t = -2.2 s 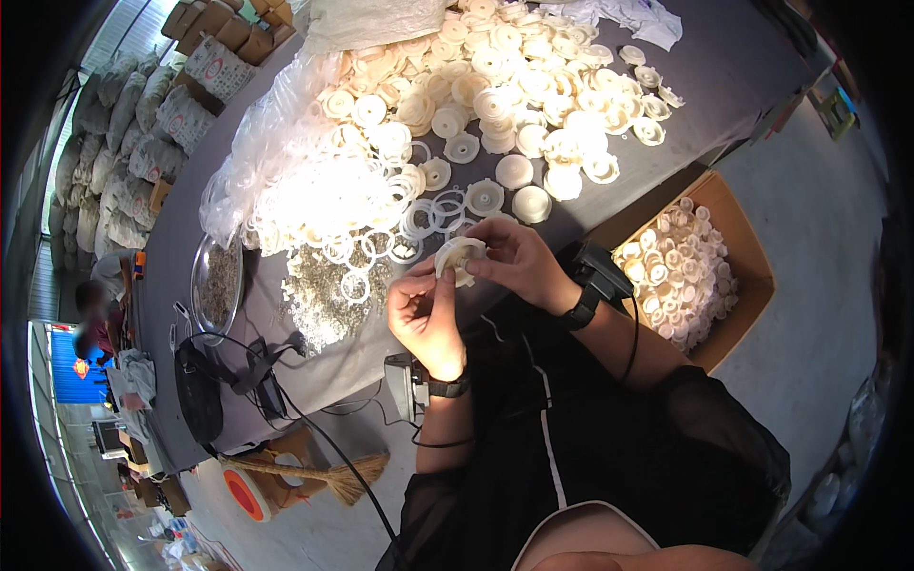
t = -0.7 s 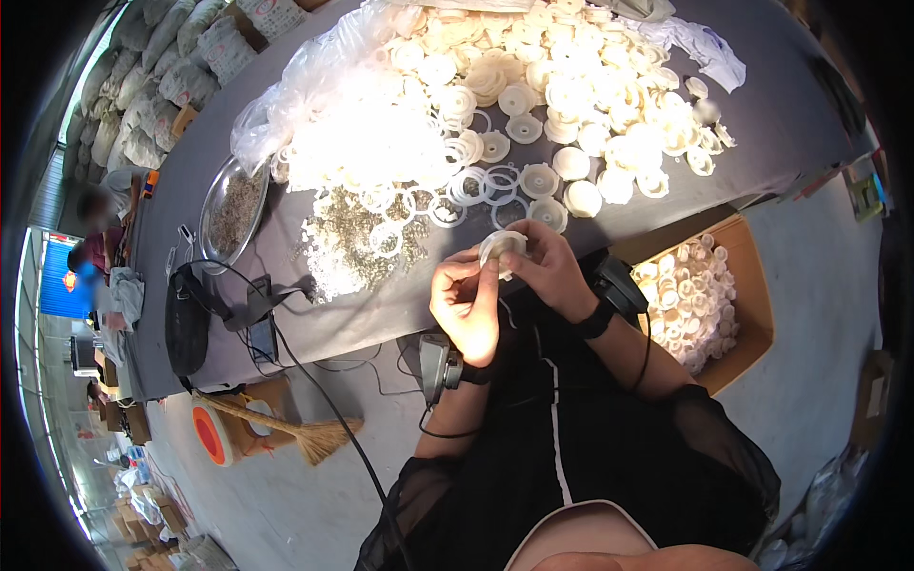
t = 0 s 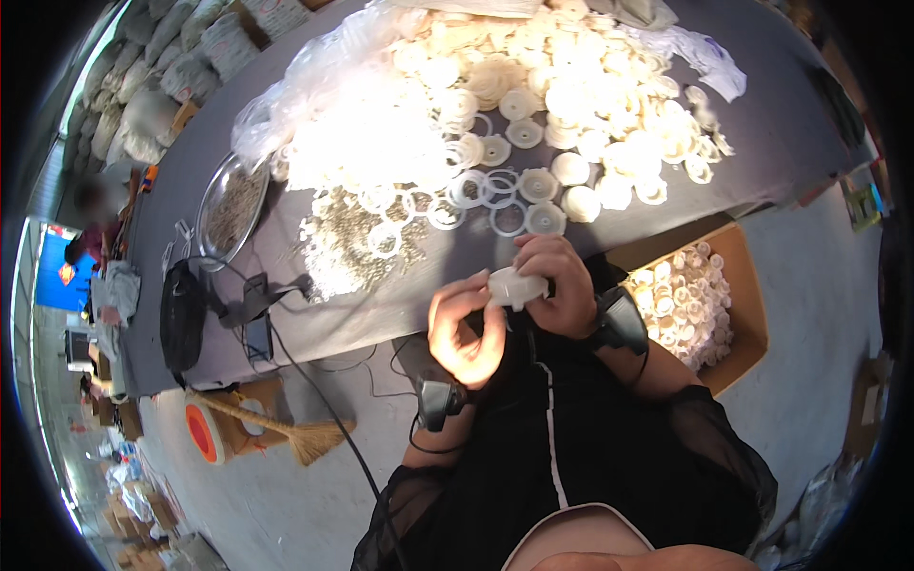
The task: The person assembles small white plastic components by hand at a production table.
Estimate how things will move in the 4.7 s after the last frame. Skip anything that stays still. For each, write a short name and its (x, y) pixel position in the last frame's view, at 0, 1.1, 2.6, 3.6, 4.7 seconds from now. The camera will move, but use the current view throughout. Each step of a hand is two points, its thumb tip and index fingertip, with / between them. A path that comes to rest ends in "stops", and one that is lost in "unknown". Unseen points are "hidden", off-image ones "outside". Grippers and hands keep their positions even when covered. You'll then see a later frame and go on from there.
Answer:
white round plastic cap: (516, 287) (479, 291) (472, 330) (490, 323) (493, 319)
left hand: (494, 302)/(482, 296) (345, 286)/(340, 287) (456, 320)/(460, 310) (488, 346)/(482, 315) (494, 338)/(485, 310)
right hand: (516, 286)/(520, 267) (487, 292)/(479, 277) (484, 325)/(478, 315) (505, 316)/(498, 310) (512, 316)/(504, 311)

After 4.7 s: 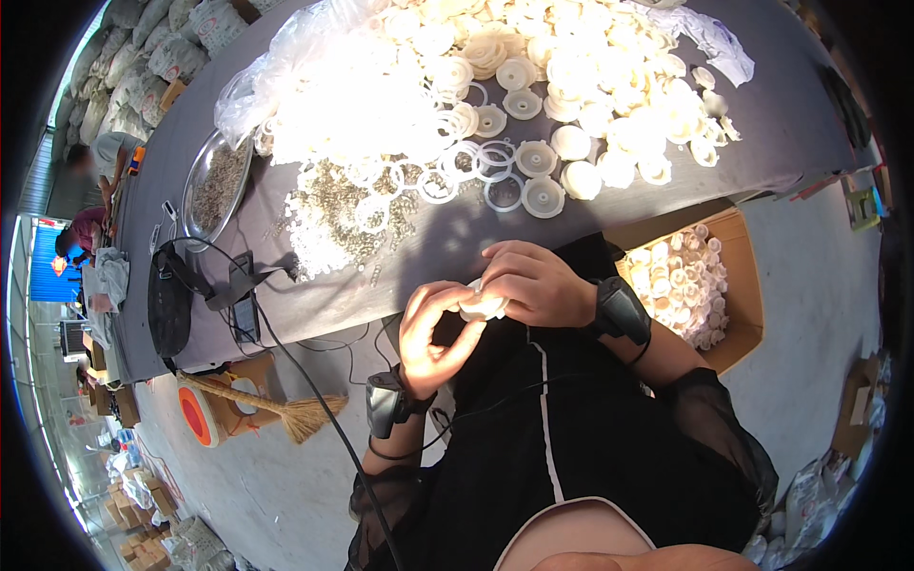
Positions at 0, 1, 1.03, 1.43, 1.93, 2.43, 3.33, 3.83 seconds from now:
white round plastic cap: (481, 303) (610, 128) (626, 120) (599, 112) hidden hidden hidden hidden
left hand: (482, 323)/(472, 294) (378, 272)/(358, 258) (377, 272)/(361, 260) (367, 276)/(360, 271) (378, 279)/(367, 268) (395, 278)/(383, 268) (390, 275)/(383, 265) (419, 261)/(412, 251)
right hand: (502, 300)/(494, 295) (610, 135)/(619, 122) (621, 126)/(631, 112) (601, 131)/(605, 109) (513, 143)/(517, 138) (515, 129)/(517, 126) (456, 199)/(452, 193) (428, 244)/(424, 240)

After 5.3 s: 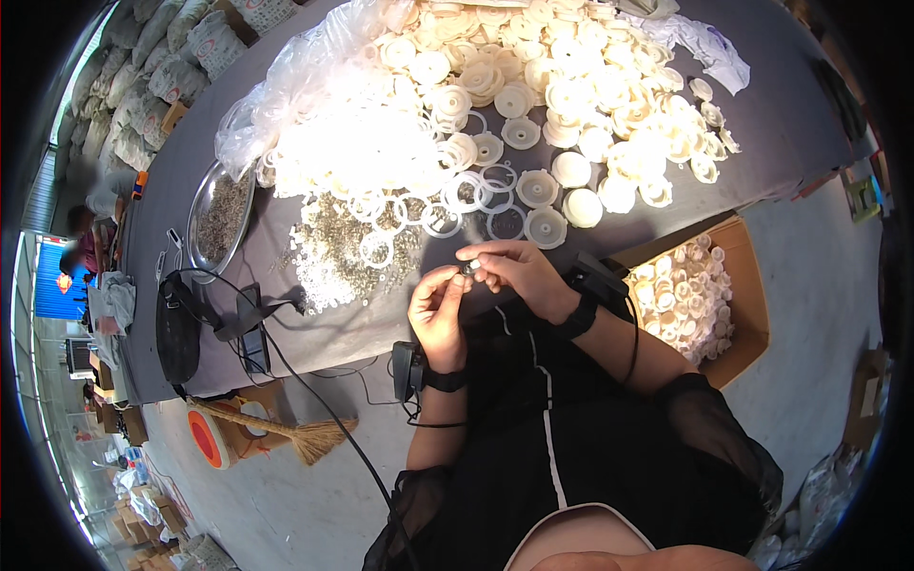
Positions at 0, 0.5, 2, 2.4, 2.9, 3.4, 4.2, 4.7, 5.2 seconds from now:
white round plastic cap: hidden hidden hidden hidden (383, 175) (389, 199) (478, 254) (480, 261) (488, 272)
small white plastic pin: (473, 266) (467, 277) (493, 280) (497, 259) (495, 256) (500, 233) (480, 265) (483, 266) hidden
small metal spring: (464, 270) (464, 279) hidden (492, 256) (491, 251) (496, 228) hidden hidden hidden
left hand: (460, 281)/(455, 271) (459, 288)/(456, 279) (489, 290)/(484, 275) (489, 270)/(482, 250) (391, 178)/(382, 154) (376, 197)/(361, 192) (466, 261)/(459, 243) (472, 277)/(468, 255) (477, 288)/(477, 261)
right hand: (482, 253)/(465, 257) (475, 277)/(454, 268) (498, 279)/(487, 279) (510, 262)/(495, 256) (507, 262)/(493, 248) (506, 243)/(495, 227) (492, 276)/(482, 260) (496, 275)/(495, 247) (501, 287)/(487, 252)

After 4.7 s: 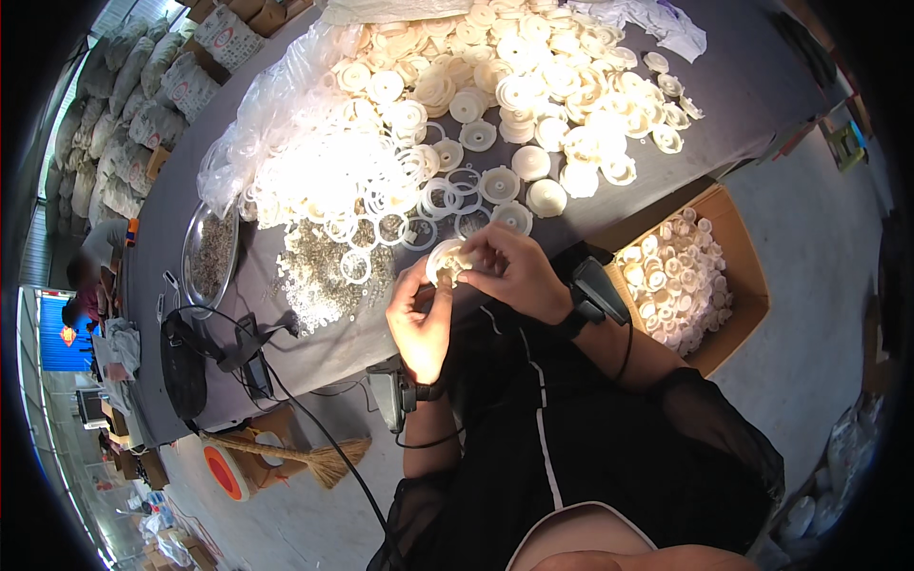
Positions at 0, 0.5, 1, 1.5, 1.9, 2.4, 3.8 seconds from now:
white round plastic cap: (450, 263) (459, 272) (464, 273) (484, 248) (463, 291) (444, 340) (458, 335)
tiny white plastic plug: hidden hidden hidden hidden hidden (410, 315) (448, 321)
left hand: (445, 280)/(438, 259) (451, 289)/(447, 263) (455, 288)/(449, 264) (371, 312)/(368, 305) (358, 319)/(354, 320) (403, 324)/(397, 320) (454, 353)/(444, 330)
right hand: (467, 274)/(463, 247) (472, 284)/(456, 254) (469, 281)/(459, 258) (485, 248)/(477, 235) (469, 291)/(462, 274) (459, 327)/(449, 324) (469, 331)/(465, 325)

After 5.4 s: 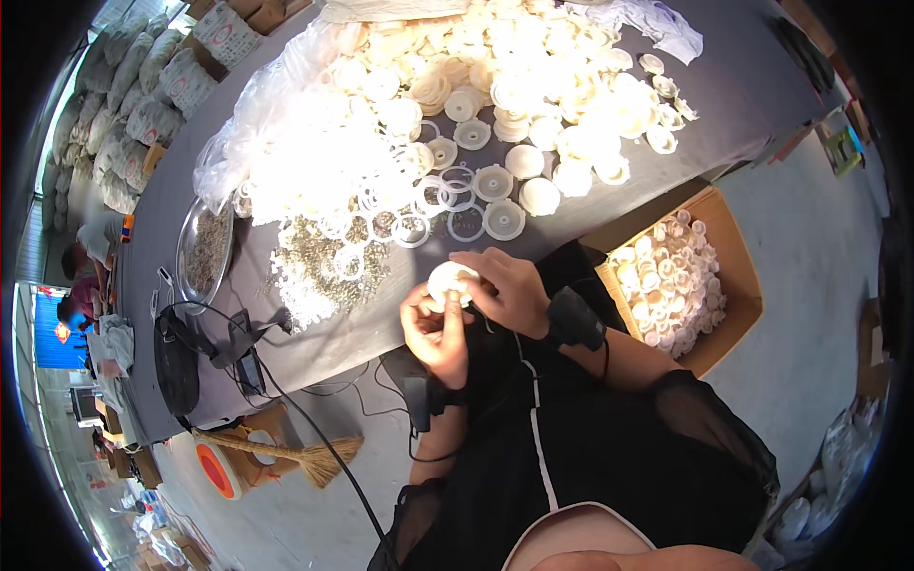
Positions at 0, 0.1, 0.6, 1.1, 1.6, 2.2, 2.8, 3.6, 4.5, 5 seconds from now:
white round plastic cap: (453, 283) (454, 279) (672, 249) hidden hidden hidden hidden hidden hidden hidden
small white plastic pin: hidden hidden hidden hidden hidden (419, 240) (417, 263) (403, 279) (410, 277) (400, 282)
left hand: (454, 295)/(429, 282) (451, 291)/(428, 278) (426, 267)/(419, 254) (419, 267)/(412, 256) (413, 286)/(408, 277) (389, 284)/(379, 278) (390, 289)/(381, 281) (399, 291)/(392, 276) (394, 288)/(400, 280) (379, 285)/(390, 306)
right hand: (469, 281)/(458, 257) (471, 285)/(459, 257) (685, 258)/(704, 237) (512, 226)/(504, 218) (420, 248)/(417, 243) (425, 246)/(422, 239) (422, 269)/(414, 262) (410, 274)/(405, 271) (414, 273)/(408, 270) (409, 283)/(403, 274)

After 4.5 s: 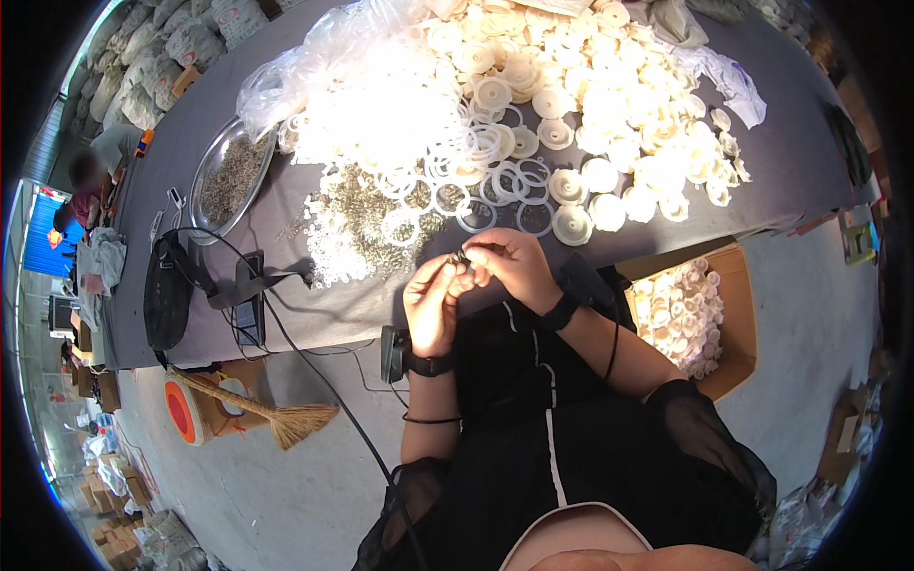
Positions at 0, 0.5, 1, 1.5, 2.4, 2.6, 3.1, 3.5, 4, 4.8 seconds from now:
small white plastic pin: (466, 257) (454, 260) (449, 236) (462, 249) (582, 193) (586, 188) (587, 217) (598, 204) (598, 201) (591, 200)
left hand: (445, 265)/(452, 258) (427, 258)/(434, 282) (417, 255)/(433, 267) (453, 253)/(469, 265) (524, 110)/(524, 89) (517, 137)/(524, 115) (484, 62)/(463, 23) (491, 83)/(479, 54) (514, 57)/(491, 30) (508, 102)/(522, 78)
right hand: (472, 255)/(465, 250) (464, 264)/(461, 252) (455, 242)/(449, 233) (472, 250)/(459, 248) (591, 202)/(577, 191) (597, 195)/(584, 183) (599, 220)/(584, 209) (609, 211)/(596, 198) (609, 205)/(594, 195) (601, 204)/(589, 194)

